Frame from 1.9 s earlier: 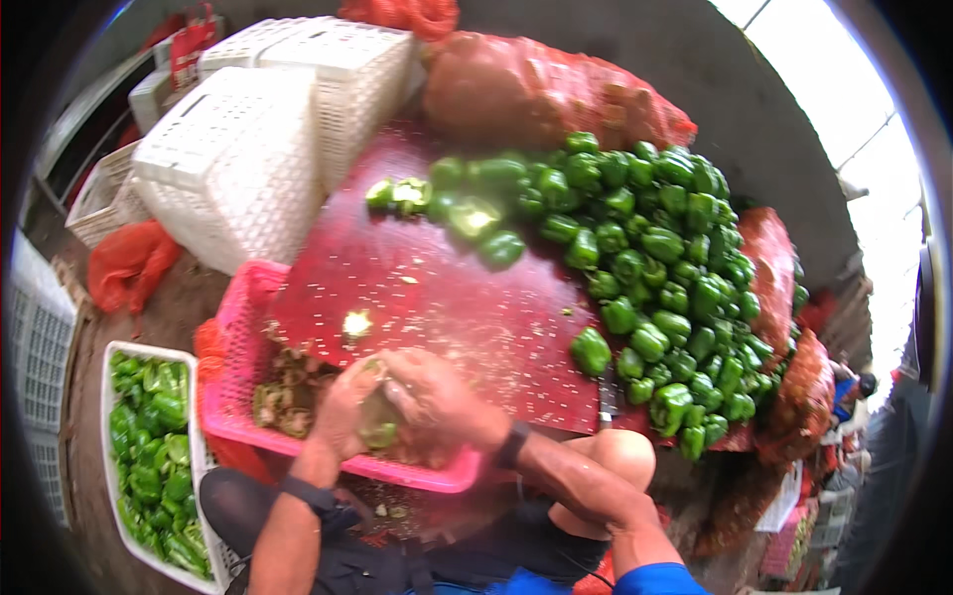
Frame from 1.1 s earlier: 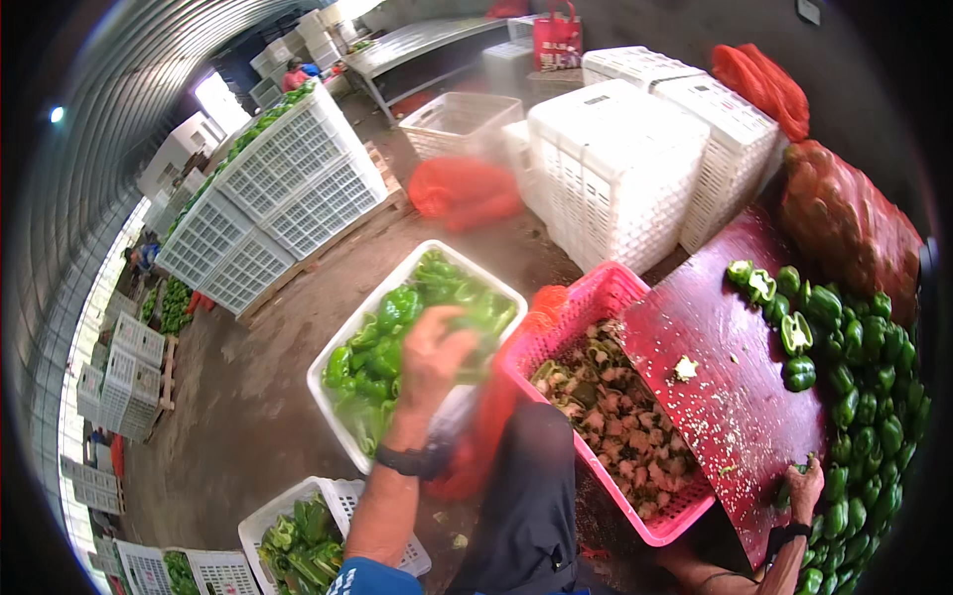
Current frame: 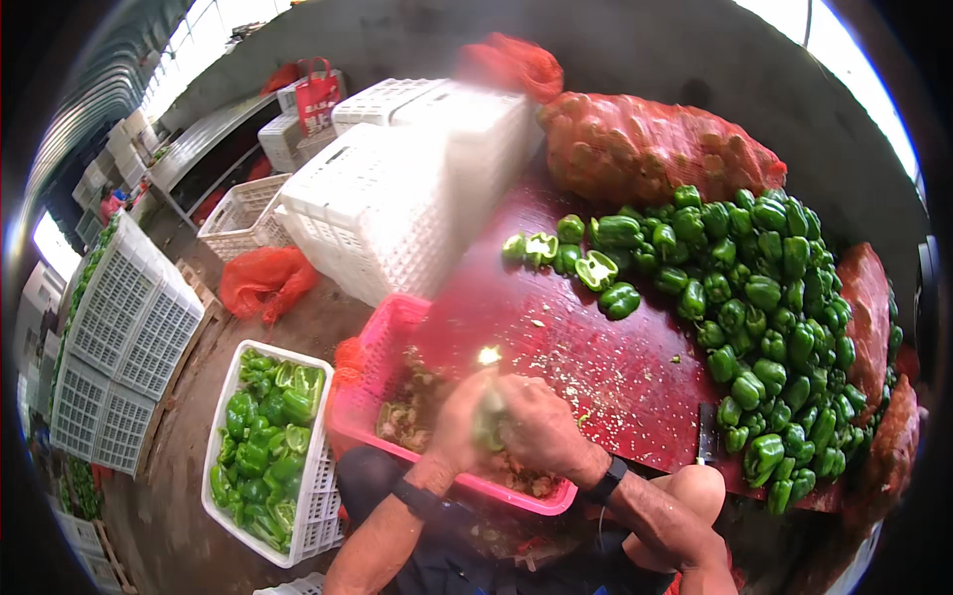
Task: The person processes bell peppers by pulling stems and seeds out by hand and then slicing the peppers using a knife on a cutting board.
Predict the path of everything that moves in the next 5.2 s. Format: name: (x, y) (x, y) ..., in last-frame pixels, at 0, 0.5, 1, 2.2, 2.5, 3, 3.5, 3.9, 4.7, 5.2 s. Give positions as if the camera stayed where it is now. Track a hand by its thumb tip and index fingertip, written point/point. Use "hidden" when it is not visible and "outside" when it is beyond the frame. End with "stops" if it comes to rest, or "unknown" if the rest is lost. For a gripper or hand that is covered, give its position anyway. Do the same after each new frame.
green bell pepper half: (488, 421) (494, 448) (495, 414) (311, 363) hidden hidden hidden hidden hidden hidden
green bell pepper half: (596, 271) (596, 271) (596, 271) (596, 271) (596, 271) (596, 271) (596, 271) (635, 303) (621, 361) (554, 388)
green bell pepper half: (515, 248) (515, 248) (515, 248) (515, 248) (515, 248) (512, 245) (488, 354) stops
green bell pepper half: (541, 248) (541, 248) (541, 248) (541, 248) (541, 248) (536, 241) (555, 295) (571, 351) stops
left hand: (481, 379)/(498, 366) (488, 387)/(508, 391) (477, 380)/(491, 374) (325, 376)/(317, 357) (253, 414)/(243, 408) (277, 451)/(270, 430) (425, 416)/(425, 394) (470, 412)/(464, 387) (469, 399)/(466, 388) (501, 399)/(506, 397)
right hand: (508, 413)/(503, 388) (500, 424)/(503, 409) (534, 385)/(538, 379) (469, 355)/(466, 334) (603, 280)/(606, 280) (513, 248)/(529, 239) (563, 334)/(571, 332) (643, 294)/(646, 293) (620, 356)/(633, 348) (579, 378)/(570, 355)

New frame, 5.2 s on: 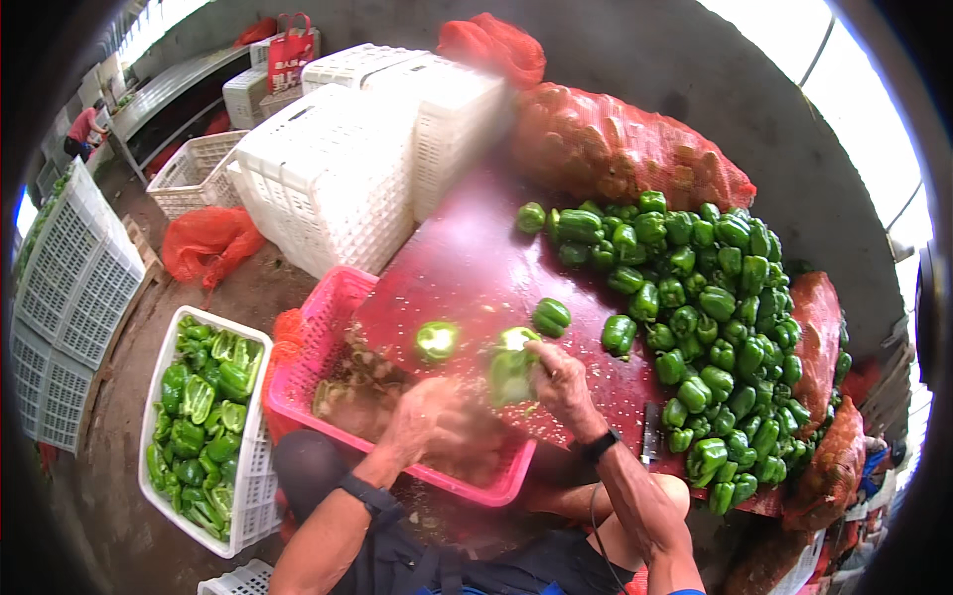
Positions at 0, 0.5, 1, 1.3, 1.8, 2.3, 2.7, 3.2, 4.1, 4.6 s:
green bell pepper half: (511, 376) (453, 386) (455, 385) (444, 384) (447, 379) (435, 383) (413, 390) (411, 400) hidden hidden
green bell pepper half: (436, 341) (436, 341) (436, 341) (436, 341) (436, 341) (436, 341) (436, 341) (436, 341) (453, 331) (432, 341)
left hand: (455, 384)/(459, 382) (436, 369)/(448, 362) (457, 384)/(454, 366) (445, 383)/(451, 371) (444, 381)/(439, 350) (443, 385)/(443, 358) (400, 373)/(412, 353) (407, 410)/(407, 372) (203, 363)/(177, 343) (273, 373)/(276, 354)
right hand: (534, 368)/(528, 344) (452, 392)/(464, 375) (449, 388)/(452, 376) (451, 383)/(455, 378) (442, 385)/(450, 383) (434, 387)/(444, 377) (444, 382)/(422, 370) (474, 395)/(470, 387) (452, 320)/(460, 319) (437, 341)/(438, 331)

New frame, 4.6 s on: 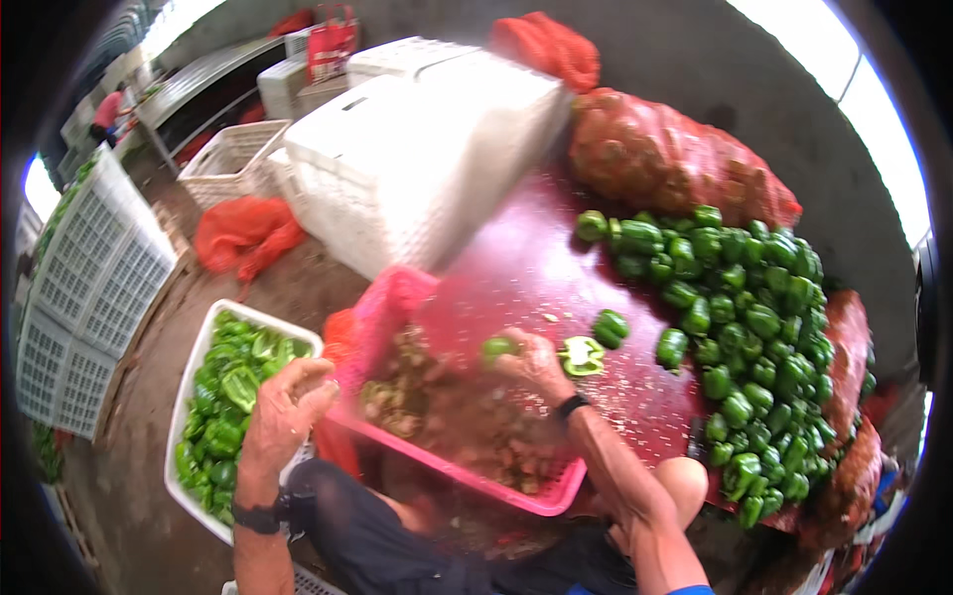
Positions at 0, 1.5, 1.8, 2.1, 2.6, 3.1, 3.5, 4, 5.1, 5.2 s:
green bell pepper half: (499, 351) (508, 399) (489, 389) (496, 388) (539, 333) (533, 321) (455, 339) hidden hidden hidden
green bell pepper half: (582, 356) (582, 356) (582, 356) (582, 356) (582, 356) (582, 356) (582, 356) (567, 363) (530, 380) (540, 383)
left hand: (338, 382)/(340, 361) (483, 361)/(498, 365) (478, 365)/(489, 360) (488, 372)/(496, 350) (513, 396)/(512, 379) (510, 403)/(505, 396) (500, 465)/(503, 460) (484, 443)/(478, 439) (509, 365)/(514, 356) (521, 372)/(525, 360)
right hand: (503, 351)/(503, 340) (542, 397)/(539, 383) (538, 401)/(530, 386) (506, 402)/(502, 370) (545, 385)/(546, 381) (544, 320)/(536, 302) (436, 345)/(429, 332) (525, 309)/(525, 305) (529, 388)/(539, 377) (527, 389)/(535, 375)

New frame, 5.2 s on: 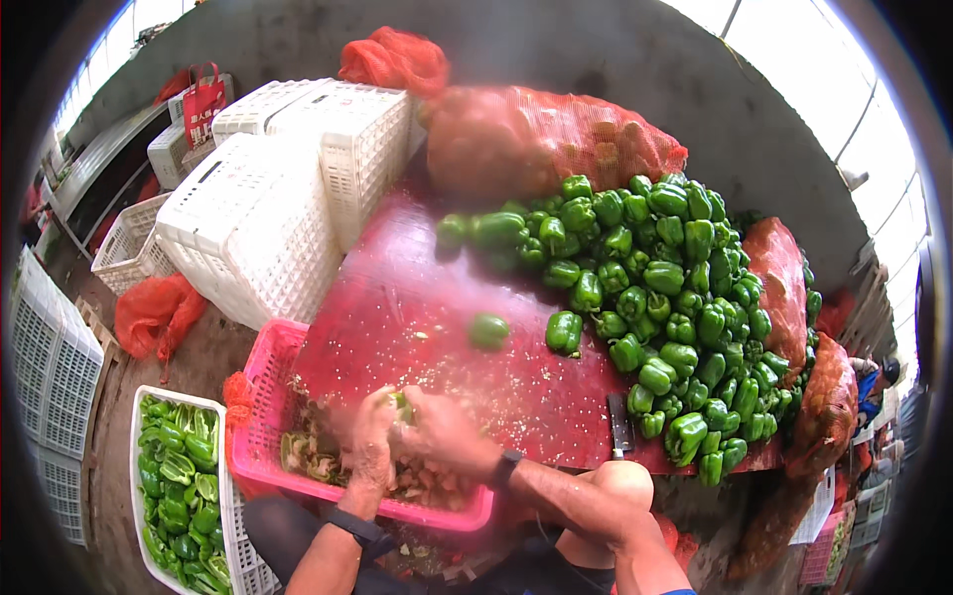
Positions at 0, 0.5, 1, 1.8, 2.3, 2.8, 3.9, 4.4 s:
green bell pepper half: (401, 408) (395, 415) (355, 415) hidden hidden hidden hidden hidden
small green bell pepper: (453, 231) (453, 231) (453, 231) (453, 231) (453, 231) (419, 276) (417, 406) (421, 399)
left hand: (387, 400)/(393, 386) (401, 413)/(405, 397) (349, 409)/(355, 384) (180, 532)/(164, 520) (232, 528)/(222, 501) (322, 495)/(319, 473) (413, 407)/(403, 383) (414, 399)/(403, 377)
right hand: (392, 415)/(401, 399) (404, 406)/(410, 409) (399, 421)/(386, 405) (419, 395)/(426, 393) (467, 241)/(475, 234) (424, 282)/(421, 270) (605, 436)/(615, 431) (614, 451)/(628, 449)

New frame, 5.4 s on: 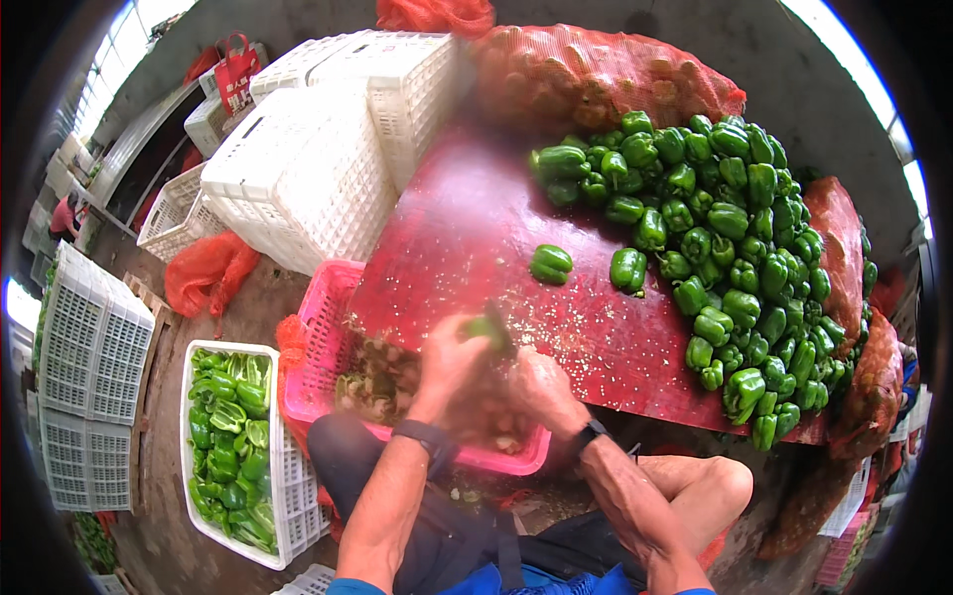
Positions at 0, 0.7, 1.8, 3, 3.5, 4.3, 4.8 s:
small green bell pepper: (479, 332) (485, 342) (510, 416) (504, 450) (492, 448) (458, 462) (269, 484)
cleaver with wooden handle: (500, 333) hidden (634, 335) stops
left hand: (489, 335)/(476, 316) (492, 343)/(476, 322) (489, 409)/(483, 385) (514, 439)/(500, 415) (491, 436)/(483, 424) (432, 426)/(452, 418) (313, 445)/(277, 425)
right hand: (508, 377)/(509, 369) (553, 333)/(556, 326) (498, 404)/(503, 410) (505, 435)/(503, 419) (487, 438)/(486, 436) (533, 430)/(511, 415) (538, 410)/(532, 410)

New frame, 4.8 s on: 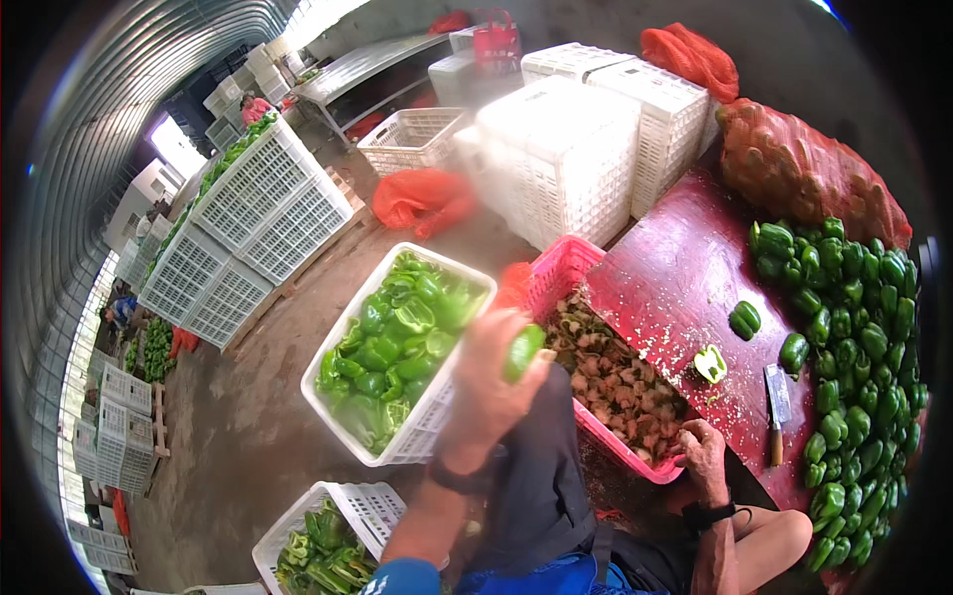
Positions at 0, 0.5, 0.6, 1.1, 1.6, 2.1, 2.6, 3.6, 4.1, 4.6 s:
cleaver with wooden handle: (777, 405) (777, 405) (777, 405) (777, 405) (777, 405) (777, 405) (777, 405) (725, 418) (737, 388) (723, 380)
whole green bell pepper: (833, 424) (833, 424) (833, 424) (833, 424) (823, 414) (814, 405) (762, 370) (724, 367) (716, 362) (714, 359)
left hand: (544, 353)/(529, 320) (395, 393)/(380, 369) (385, 394)/(371, 372) (436, 358)/(429, 332) (612, 420)/(615, 394) (652, 457)/(655, 434) (667, 424)/(670, 408) (720, 354)/(723, 340) (712, 359)/(700, 351) (713, 352)/(701, 347)
right hand: (685, 430)/(679, 429) (734, 399)/(735, 395) (736, 383)/(740, 375) (691, 371)/(685, 364) (826, 404)/(826, 405) (805, 406)/(811, 415) (752, 384)/(770, 369) (733, 443)/(741, 443) (726, 421)/(722, 436) (704, 397)/(700, 406)

